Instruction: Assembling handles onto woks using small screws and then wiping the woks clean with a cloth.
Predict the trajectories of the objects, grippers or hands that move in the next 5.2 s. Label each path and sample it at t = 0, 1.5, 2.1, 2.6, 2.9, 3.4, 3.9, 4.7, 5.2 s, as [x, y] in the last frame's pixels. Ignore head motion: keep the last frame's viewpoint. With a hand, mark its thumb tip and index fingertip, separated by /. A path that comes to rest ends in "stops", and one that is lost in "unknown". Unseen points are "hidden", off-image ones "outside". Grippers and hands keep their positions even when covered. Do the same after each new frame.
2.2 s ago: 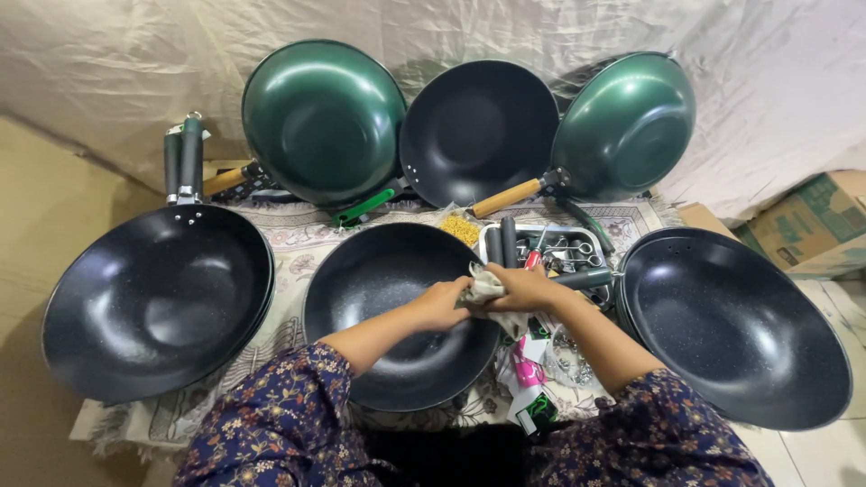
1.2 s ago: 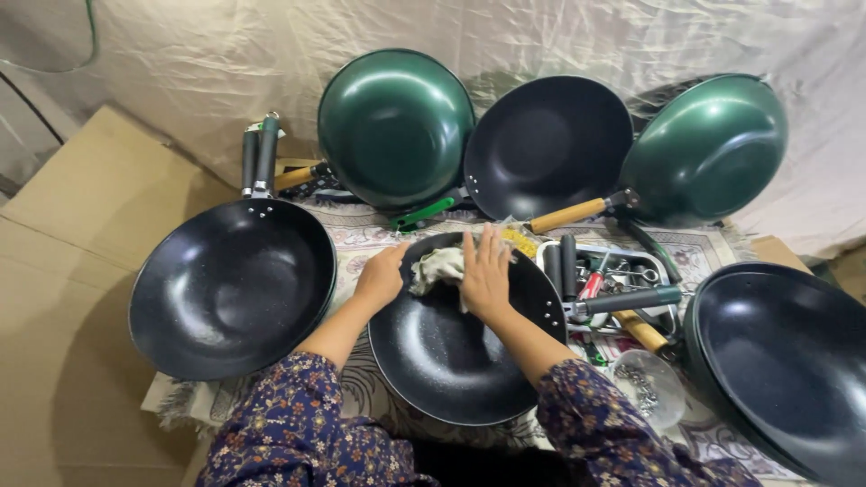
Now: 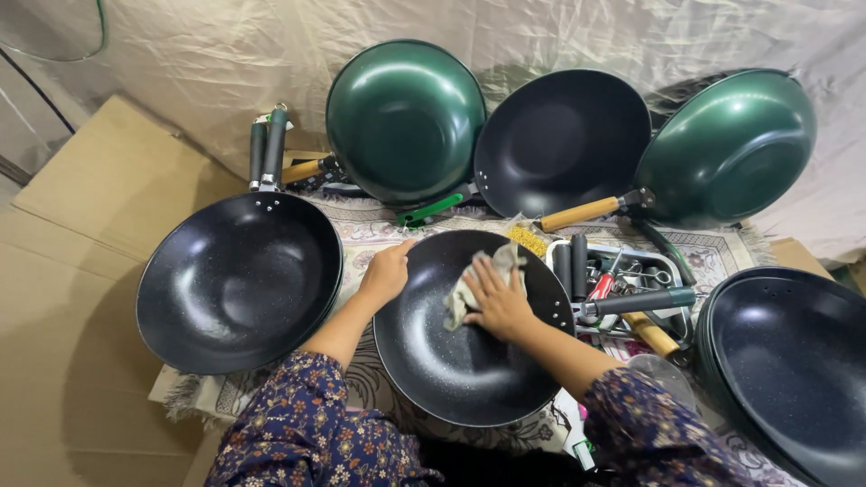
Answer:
frayed off-white cloth: [480, 283] [460, 360] [411, 304] [414, 344] [401, 343] [459, 252] [447, 316] [523, 347] [522, 302]
left hand: [403, 257]/[414, 241] [407, 259]/[415, 241] [402, 252]/[413, 242] [404, 252]/[414, 242] [405, 250]/[412, 241] [420, 263]/[411, 249] [405, 269]/[406, 250] [399, 266]/[399, 249] [397, 265]/[398, 248]
right hand: [464, 319]/[464, 273] [446, 380]/[429, 337] [390, 310]/[413, 262] [404, 324]/[429, 302] [395, 339]/[403, 324] [467, 246]/[462, 236] [459, 307]/[457, 303] [525, 362]/[515, 340] [534, 312]/[516, 288]

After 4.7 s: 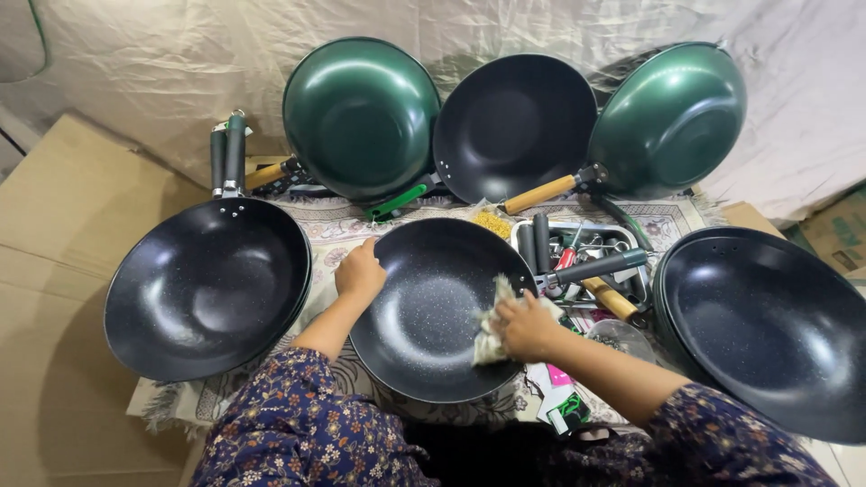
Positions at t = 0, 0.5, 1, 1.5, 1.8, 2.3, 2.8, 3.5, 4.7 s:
frayed off-white cloth: [499, 327] [495, 284] [430, 377] [435, 285] [395, 318] [439, 256] [458, 354] [546, 275] [522, 285]
right hand: [503, 341]/[492, 322] [507, 293]/[488, 272] [446, 399]/[431, 382] [442, 317]/[445, 274] [394, 365]/[386, 318] [443, 300]/[441, 253] [466, 384]/[469, 363] [572, 287]/[557, 274] [512, 304]/[498, 299]

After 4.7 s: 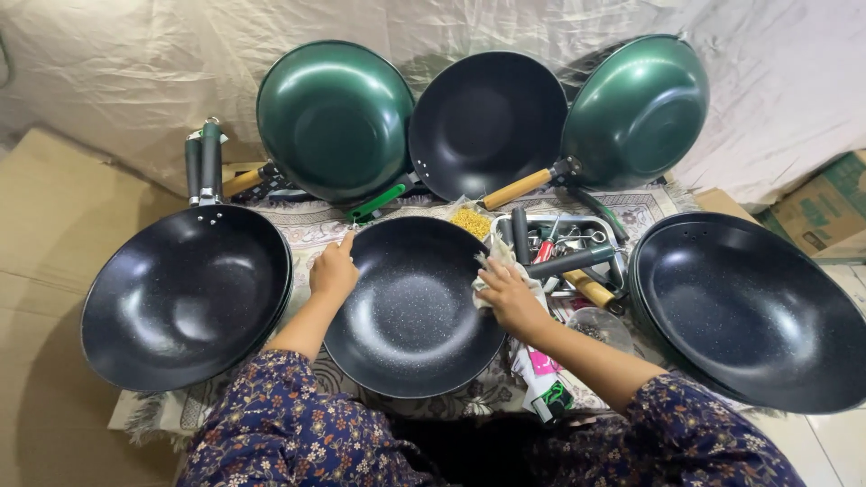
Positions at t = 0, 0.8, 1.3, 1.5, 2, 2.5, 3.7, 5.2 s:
green wok with black interior and dark handle: [417, 307] [416, 309] [415, 307] [415, 307] [413, 306] [413, 305] [405, 294] [425, 286]
frayed off-white cloth: [501, 279] [368, 311] [439, 263] [465, 274] [538, 258] [566, 253] [589, 235] [485, 156]
left hand: [347, 259]/[351, 235] [342, 264]/[347, 240] [342, 262]/[347, 238] [343, 262]/[348, 237] [354, 234]/[354, 225] [525, 285]/[529, 253] [541, 278]/[511, 251] [436, 167]/[459, 175]
right hand: [492, 298]/[478, 295] [363, 347]/[341, 316] [436, 309]/[421, 263] [476, 306]/[460, 286] [574, 275]/[555, 250] [592, 274]/[576, 246] [626, 258]/[602, 221] [455, 228]/[456, 171]

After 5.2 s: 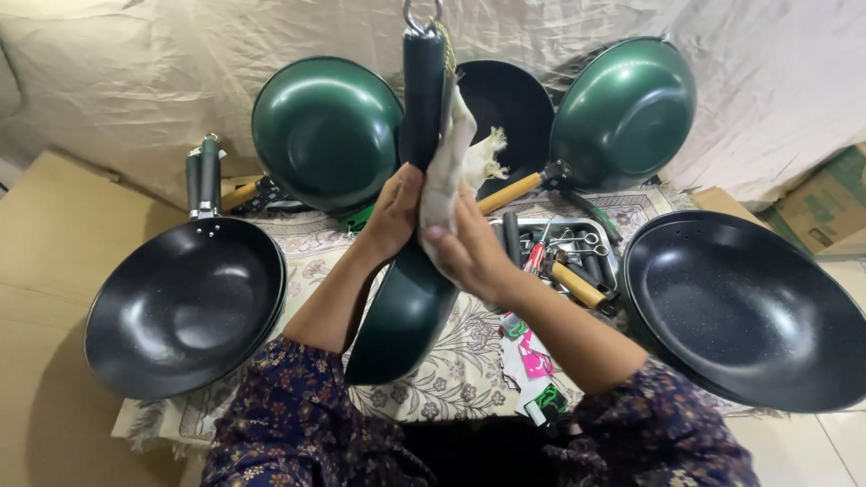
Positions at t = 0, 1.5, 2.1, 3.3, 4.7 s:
green wok with black interior and dark handle: [403, 291] [374, 278] [408, 267] stops
frayed off-white cloth: [455, 162] [434, 178] [494, 227] [437, 180] [486, 224]
left hand: [410, 174]/[436, 181] [378, 182]/[393, 201] [384, 181]/[393, 201] [387, 195]/[362, 191] [379, 185]/[381, 181]
right hand: [426, 233]/[428, 178] [423, 213]/[420, 187] [496, 228]/[487, 233] [436, 207]/[429, 190] [488, 236]/[483, 236]

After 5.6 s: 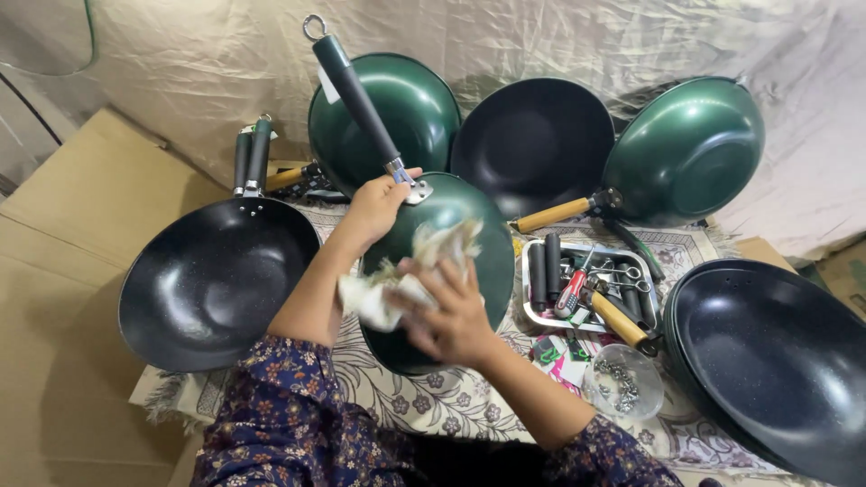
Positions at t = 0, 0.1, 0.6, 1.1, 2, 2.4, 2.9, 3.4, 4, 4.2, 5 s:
frayed off-white cloth: [406, 277] [404, 290] [470, 198] [510, 245] [422, 261] [456, 171] [463, 163] [511, 227] [423, 232] [391, 287] [511, 247]
left hand: [415, 190]/[418, 197] [413, 187]/[419, 197] [416, 189]/[422, 200] [401, 193]/[411, 194] [393, 201]/[401, 193] [396, 203]/[407, 201] [403, 200]/[413, 203] [409, 200]/[419, 200] [399, 196]/[403, 212] [395, 196]/[401, 211] [395, 197]/[405, 199]
right hand: [399, 320]/[390, 294] [399, 334]/[380, 316] [490, 219]/[479, 195] [509, 265]/[497, 267] [404, 305]/[401, 272] [433, 193]/[438, 182] [477, 182]/[477, 175] [504, 221]/[503, 233] [411, 279]/[408, 244] [389, 330]/[385, 314] [509, 282]/[515, 263]

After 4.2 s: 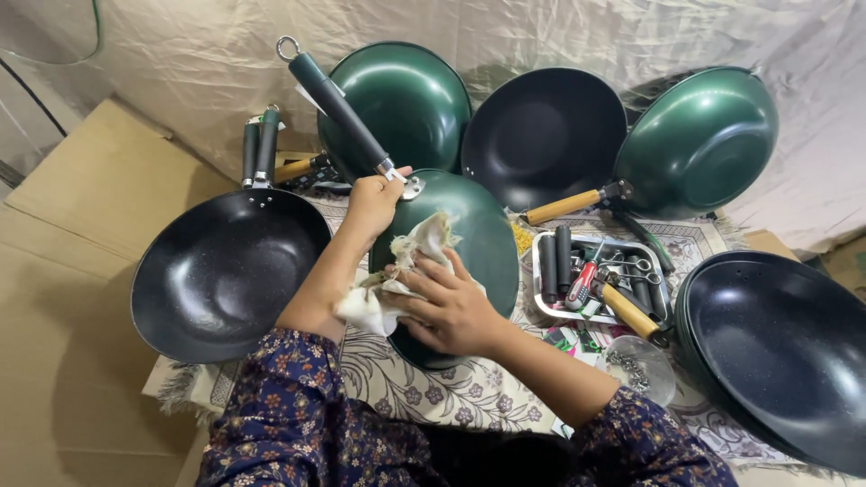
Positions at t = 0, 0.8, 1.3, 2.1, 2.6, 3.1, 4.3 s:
green wok with black interior and dark handle: [444, 266] [440, 266] [444, 267] [452, 270] [457, 271] stops
frayed off-white cloth: [399, 275] [520, 238] [422, 304] [517, 196] [526, 230] [497, 161] [445, 211]
left hand: [404, 184]/[409, 200] [403, 185]/[414, 187] [400, 187]/[410, 189] [413, 191]/[424, 196] [419, 189]/[432, 188] [435, 193]/[444, 192] [432, 188]/[437, 191]
right hand: [397, 317]/[394, 302] [516, 273]/[522, 255] [418, 348]/[401, 314] [512, 214]/[510, 206] [522, 229]/[517, 247] [490, 187]/[489, 170] [435, 250]/[442, 238]

